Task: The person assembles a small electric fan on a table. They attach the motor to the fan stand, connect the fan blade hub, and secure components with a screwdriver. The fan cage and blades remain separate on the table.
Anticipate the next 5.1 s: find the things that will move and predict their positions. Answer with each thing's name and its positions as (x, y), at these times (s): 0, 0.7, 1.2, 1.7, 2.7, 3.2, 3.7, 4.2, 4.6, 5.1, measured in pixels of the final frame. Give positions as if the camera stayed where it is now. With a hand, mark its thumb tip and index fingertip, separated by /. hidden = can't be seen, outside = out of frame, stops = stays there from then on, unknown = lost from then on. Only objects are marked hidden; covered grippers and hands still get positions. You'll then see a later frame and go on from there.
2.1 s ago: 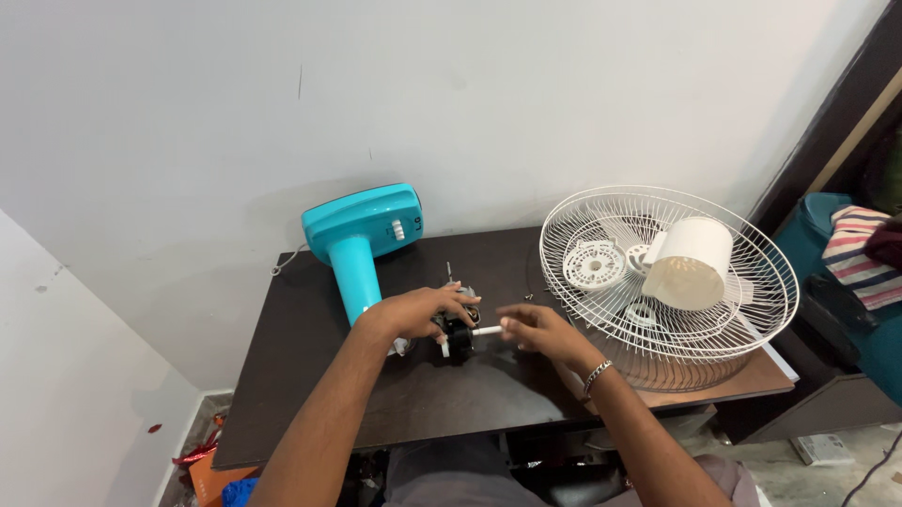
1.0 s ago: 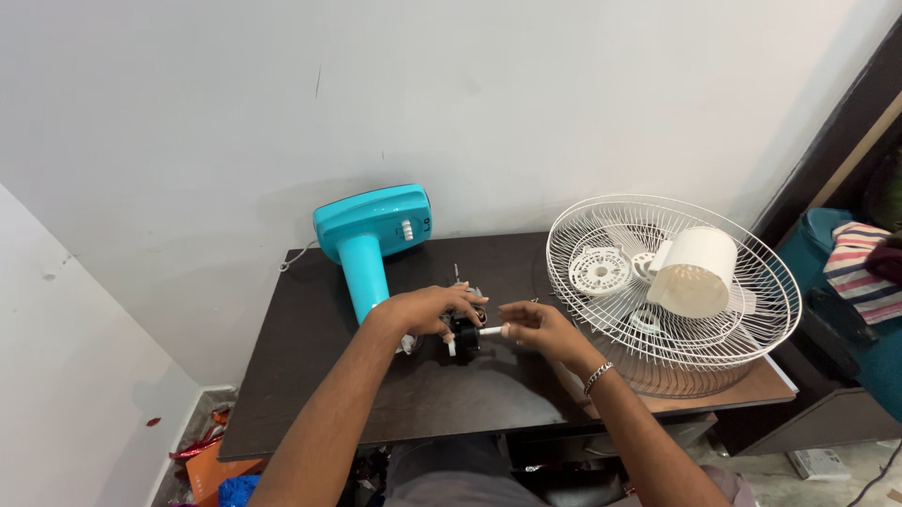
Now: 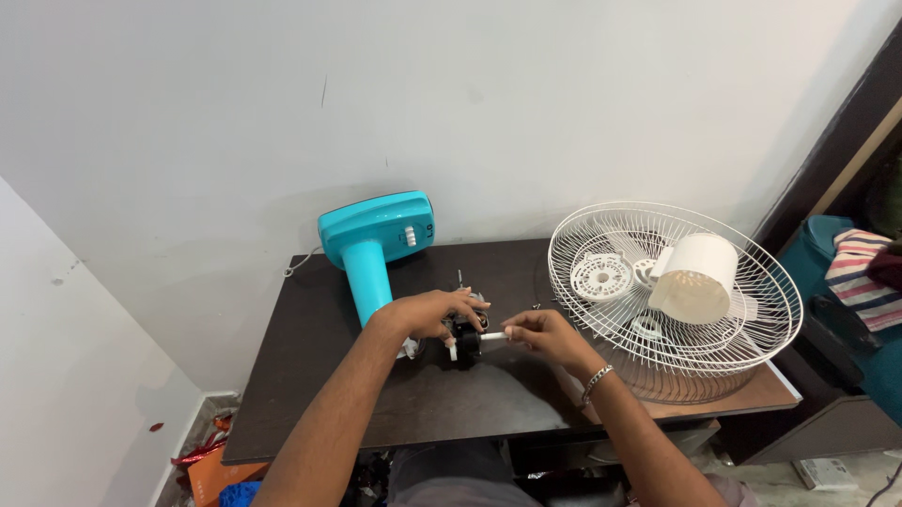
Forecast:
turquoise fan stand: (365, 258) (365, 258) (365, 258) (367, 258) (317, 313) stops
grey metal fan motor: (467, 321) (466, 322) (465, 318) (463, 315) (480, 321) (483, 323) (489, 319) (490, 319) (497, 311) (492, 311)
left hand: (448, 346)/(481, 331) (449, 347)/(480, 332) (450, 329)/(471, 303) (353, 316)/(395, 304) (443, 312)/(442, 286) (441, 316)/(436, 307) (439, 309)/(437, 302) (429, 304)/(430, 302) (444, 335)/(449, 323) (400, 397)/(430, 339)
right hand: (510, 333)/(504, 331) (511, 337)/(505, 330) (484, 353)/(504, 297) (461, 362)/(460, 300) (486, 371)/(493, 312) (487, 372)/(495, 311) (487, 364)/(508, 306) (482, 363)/(508, 313) (482, 350)/(512, 307) (487, 314)/(512, 295)

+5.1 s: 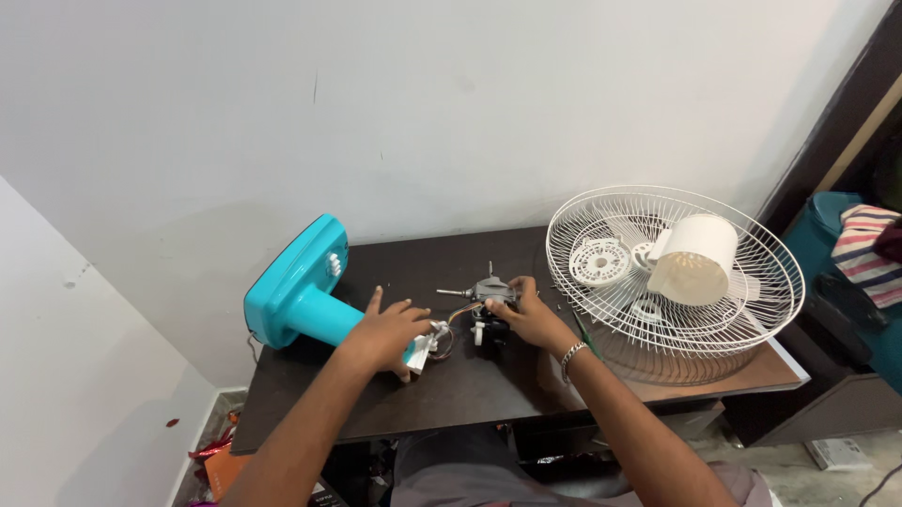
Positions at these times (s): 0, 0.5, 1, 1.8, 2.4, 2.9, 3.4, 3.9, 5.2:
turquoise fan stand: (317, 311) (316, 304) (315, 306) (312, 295) (326, 293) (338, 296) stops
left hand: (403, 387)/(431, 329) (425, 335)/(421, 298) (383, 305)/(362, 315) (378, 299)/(375, 288) (392, 303)/(393, 291) (407, 304)/(411, 303) (412, 308)/(420, 316) (420, 336)/(401, 278) (468, 333)/(471, 324)
right hand: (488, 303)/(514, 284) (482, 318)/(509, 295) (485, 320)/(512, 291) (498, 326)/(518, 278) (499, 327)/(516, 282) (497, 310)/(518, 290) (496, 299)/(511, 290) (498, 293)/(513, 290) (510, 305)/(514, 288)

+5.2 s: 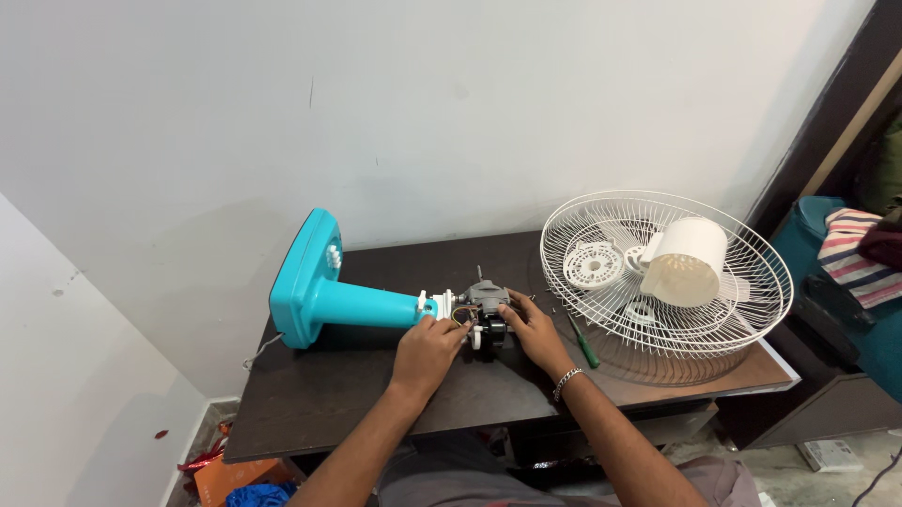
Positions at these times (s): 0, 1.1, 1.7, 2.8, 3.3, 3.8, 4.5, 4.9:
turquoise fan stand: (331, 301) (329, 302) (331, 302) (325, 303) (319, 302) (320, 303) (312, 308) (309, 304)
left hand: (461, 337)/(464, 328) (450, 318)/(452, 300) (453, 321)/(457, 299) (409, 351)/(405, 305) (401, 325)/(407, 292) (399, 308)/(423, 279) (427, 321)/(431, 280) (470, 340)/(469, 288)
right hand: (502, 308)/(506, 292) (520, 296)/(513, 300) (537, 294)/(511, 301) (489, 309)/(498, 308) (480, 331)/(490, 267) (496, 323)/(495, 279) (489, 335)/(483, 296) (487, 338)/(489, 297)

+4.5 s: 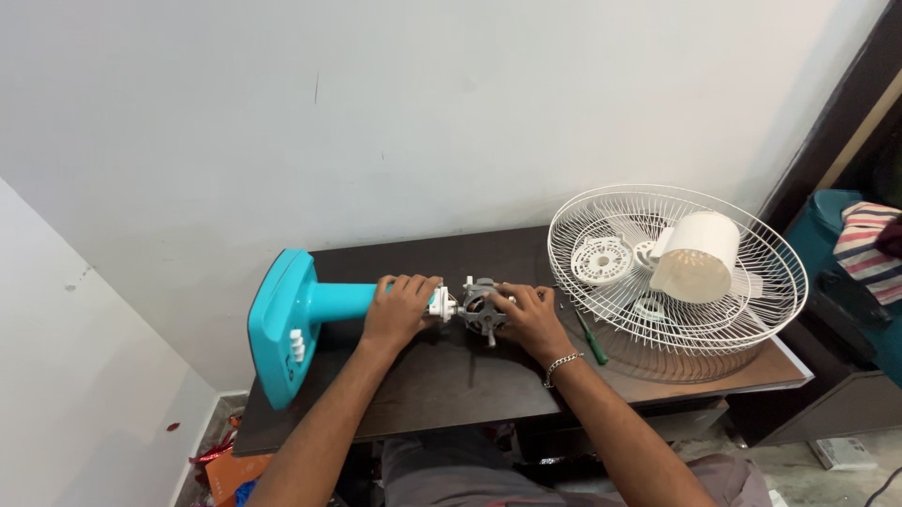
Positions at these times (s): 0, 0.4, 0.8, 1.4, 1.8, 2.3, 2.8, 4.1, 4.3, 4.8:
round white perforated motor cover: (602, 261) (602, 261) (602, 261) (602, 261) (602, 261) (599, 260) (595, 236) (495, 266) stops
left hand: (432, 317)/(437, 276) (476, 337)/(475, 284) (480, 328)/(469, 282) (482, 328)/(469, 275) (480, 326)/(469, 274) (486, 328)/(470, 277) (486, 332)/(468, 279) (483, 333)/(473, 285) (483, 331)/(472, 284) (465, 335)/(464, 284)
right hand: (495, 332)/(489, 293) (493, 334)/(495, 293) (493, 335)/(504, 283) (509, 306)/(532, 309) (520, 329)/(537, 331) (620, 278)/(601, 270) (606, 251)/(610, 248) (518, 296)/(502, 266) (511, 340)/(498, 280) (484, 338)/(482, 293)

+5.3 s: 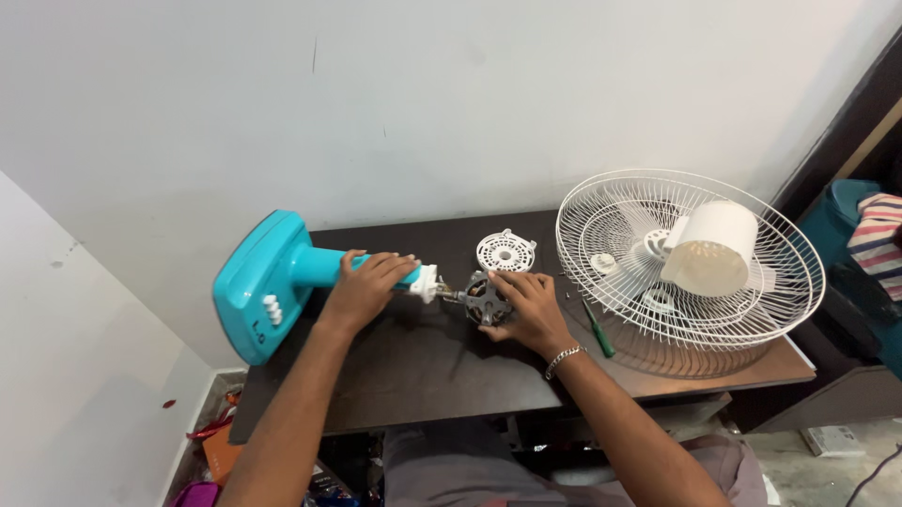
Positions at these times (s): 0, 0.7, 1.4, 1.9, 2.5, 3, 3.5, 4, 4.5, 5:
turquoise fan stand: (309, 269) (353, 228) (389, 226) stops
grey metal fan motor: (489, 300) (494, 300) (489, 304) (485, 296) (478, 294) (476, 298) (474, 305) (473, 308) (477, 302) (468, 302)
round white perforated motor cover: (505, 253) (505, 253) (505, 253) (509, 251) (509, 246) (500, 310) (475, 306) (478, 304) (482, 297) (465, 294)
left hand: (390, 292)/(414, 265) (382, 310)/(397, 304) (479, 346)/(475, 271) (475, 325)/(468, 271) (483, 325)/(456, 270) (477, 320)/(460, 275) (462, 296)/(452, 268) (464, 323)/(458, 266) (507, 339)/(455, 268) (467, 345)/(477, 281)
right hand: (484, 331)/(490, 274) (494, 336)/(492, 288) (487, 337)/(491, 279) (511, 270)/(526, 239) (526, 258)/(523, 247) (511, 275)/(497, 260) (491, 291)/(492, 270) (487, 306)/(481, 295) (479, 300)/(474, 287) (478, 299)/(475, 285)

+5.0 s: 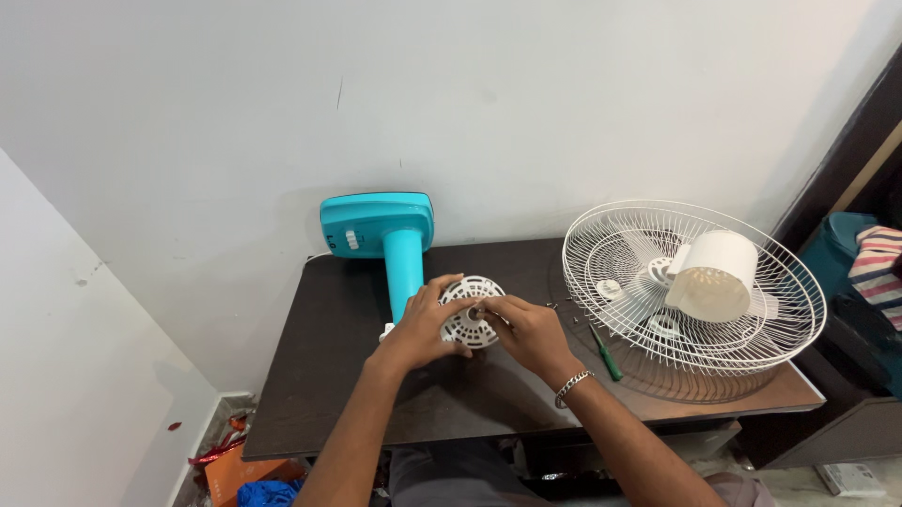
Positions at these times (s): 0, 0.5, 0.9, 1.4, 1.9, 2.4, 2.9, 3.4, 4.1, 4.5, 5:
grey metal fan motor: (475, 320) (480, 322) (480, 326) (480, 328) (480, 325) (496, 318) (491, 320) stops
round white perforated motor cover: (472, 311) (479, 315) (477, 319) (477, 321) (478, 320) (496, 314) stops
left hand: (473, 361)/(482, 300) (486, 328)/(485, 301) (491, 328)/(479, 309) (486, 329)/(477, 314) (490, 327)/(475, 312) (477, 366)/(465, 284) (495, 367)/(467, 288) (452, 341)/(450, 311) (501, 357)/(495, 305) (497, 337)/(491, 307) (499, 337)/(492, 308)
right hand: (484, 316)/(482, 303) (484, 323)/(480, 307) (486, 329)/(479, 314) (484, 331)/(480, 318) (486, 326)/(486, 313) (506, 308)/(508, 295) (499, 313)/(504, 300) (496, 314)/(499, 302) (495, 325)/(497, 312) stops

